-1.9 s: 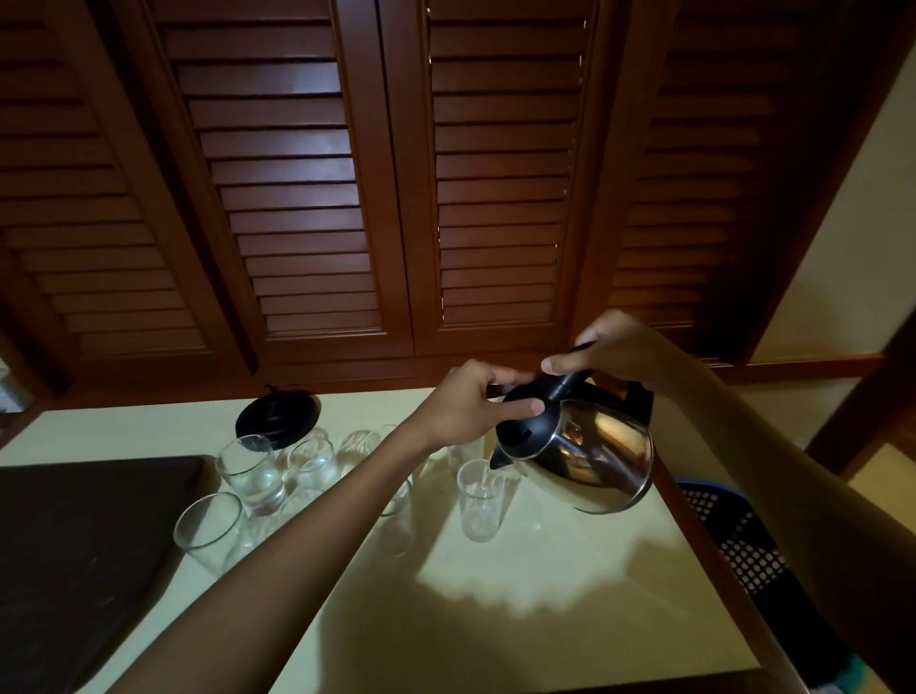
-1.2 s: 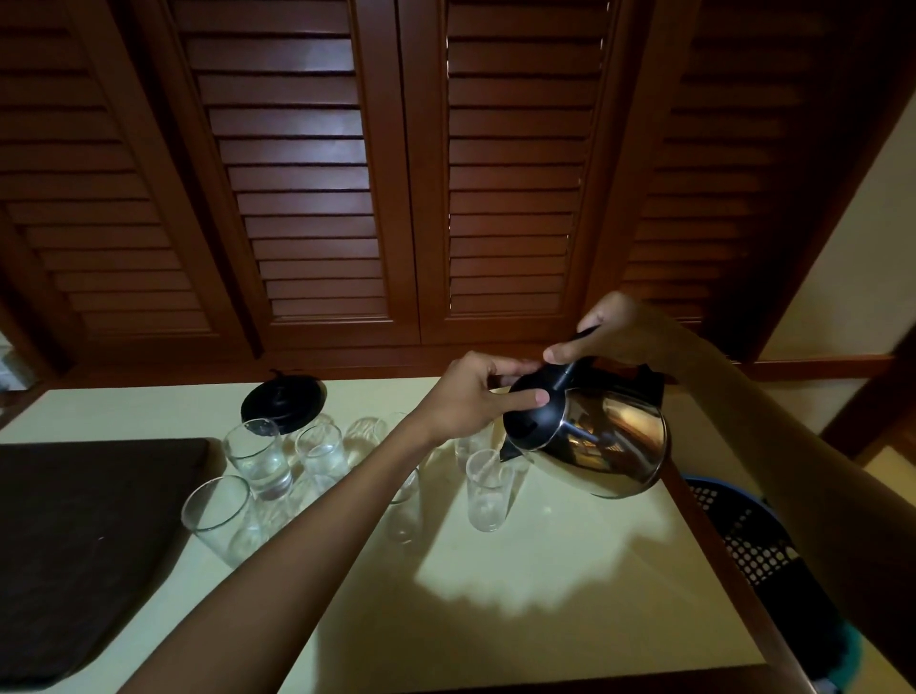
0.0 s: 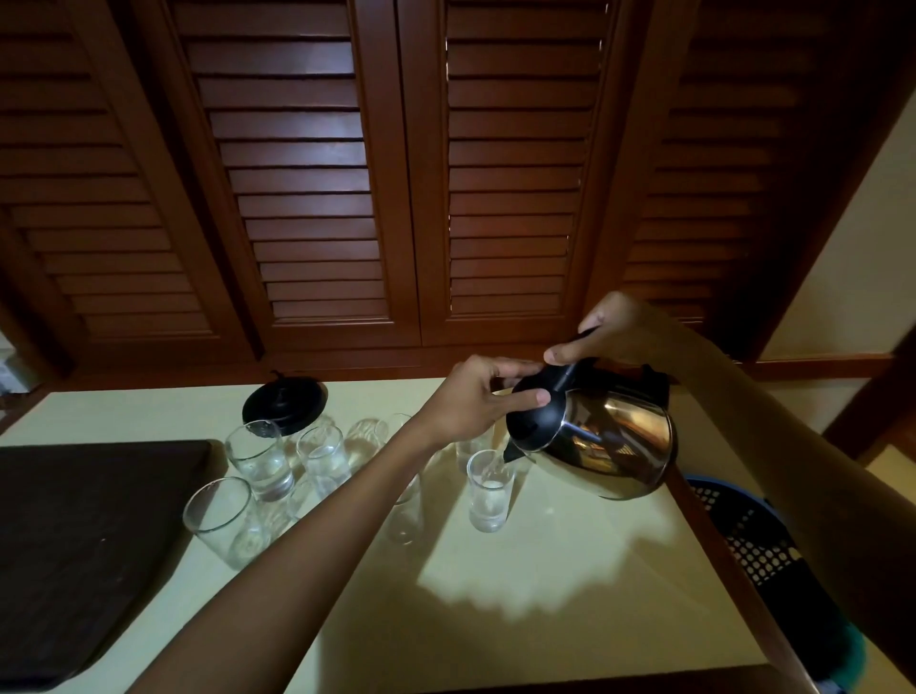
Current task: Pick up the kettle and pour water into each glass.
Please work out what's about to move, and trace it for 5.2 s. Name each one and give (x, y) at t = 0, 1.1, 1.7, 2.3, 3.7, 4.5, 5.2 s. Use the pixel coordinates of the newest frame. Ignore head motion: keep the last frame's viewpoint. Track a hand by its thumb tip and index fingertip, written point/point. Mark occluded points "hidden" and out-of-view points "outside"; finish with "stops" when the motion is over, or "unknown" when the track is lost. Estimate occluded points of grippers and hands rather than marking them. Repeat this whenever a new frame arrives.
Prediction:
stainless steel electric kettle: (598, 435) (594, 491) (491, 513) (482, 529) (474, 538) (450, 559) (361, 572)
left hand: (541, 394)/(540, 363) (537, 408)/(553, 376) (429, 412)/(457, 388) (413, 423)/(443, 401) (418, 427)/(449, 411) (412, 437)/(448, 420) (319, 446)/(360, 427)
right hand: (540, 353)/(593, 357) (576, 367)/(605, 395) (463, 381)/(515, 409) (439, 388)/(498, 423) (430, 389)/(495, 433) (449, 413)/(501, 457) (340, 422)/(402, 474)

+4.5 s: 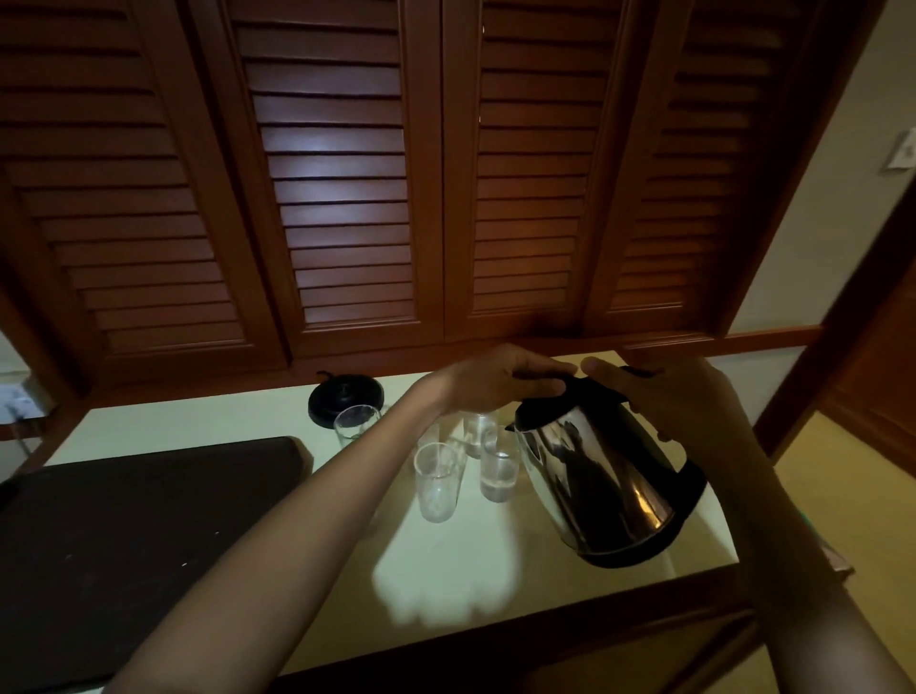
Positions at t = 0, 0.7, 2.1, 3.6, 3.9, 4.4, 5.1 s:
stainless steel electric kettle: (598, 477) (534, 494) (536, 494) (532, 498) (530, 503) (465, 504) (433, 500)
left hand: (554, 385)/(570, 373) (476, 400)/(499, 386) (474, 403)/(499, 392) (476, 407)/(497, 396) (477, 405)/(500, 394) (416, 398)/(444, 394) (383, 399)/(392, 424)
right hand: (590, 361)/(619, 397) (508, 374)/(551, 415) (492, 370)/(541, 399) (493, 377)/(542, 411) (509, 386)/(547, 428) (447, 371)/(490, 419) (382, 370)/(432, 402)

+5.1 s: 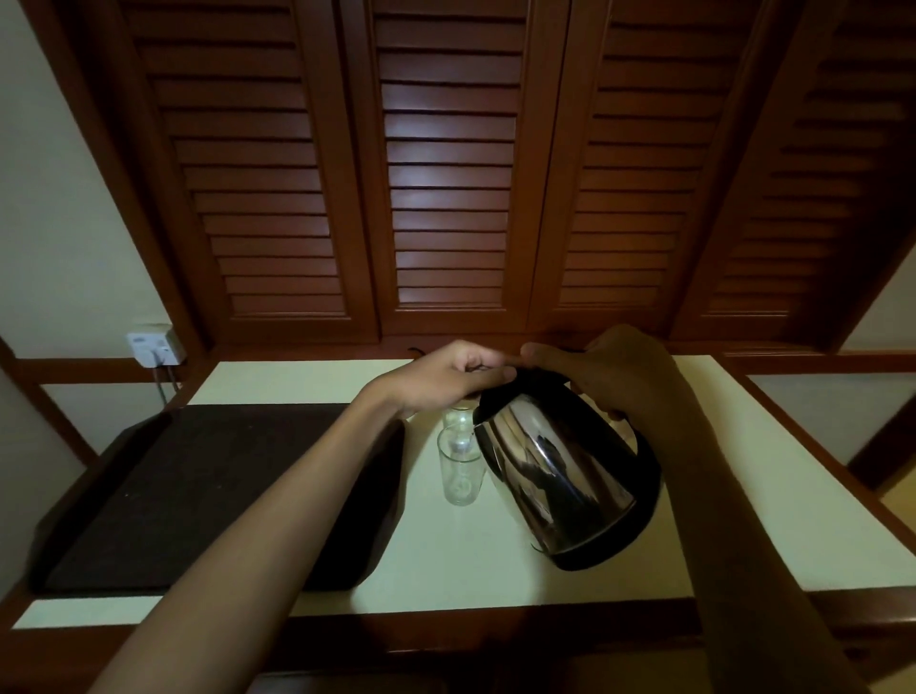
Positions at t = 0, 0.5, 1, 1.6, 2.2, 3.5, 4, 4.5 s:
stainless steel electric kettle: (563, 469) (562, 467) (564, 467) (556, 465) (558, 464) (562, 472) (566, 476) (534, 307)
left hand: (513, 371)/(526, 394) (507, 368)/(530, 372) (511, 366)/(533, 382) (501, 365)/(526, 363) (500, 363)/(526, 358) (504, 370)/(527, 369) (538, 361)/(557, 365) (539, 208)/(558, 202)
right hand: (525, 341)/(565, 377) (517, 338)/(558, 374) (514, 339)/(559, 376) (503, 335)/(544, 370) (504, 335)/(543, 363) (516, 337)/(553, 372) (577, 345)/(600, 397) (563, 183)/(580, 246)

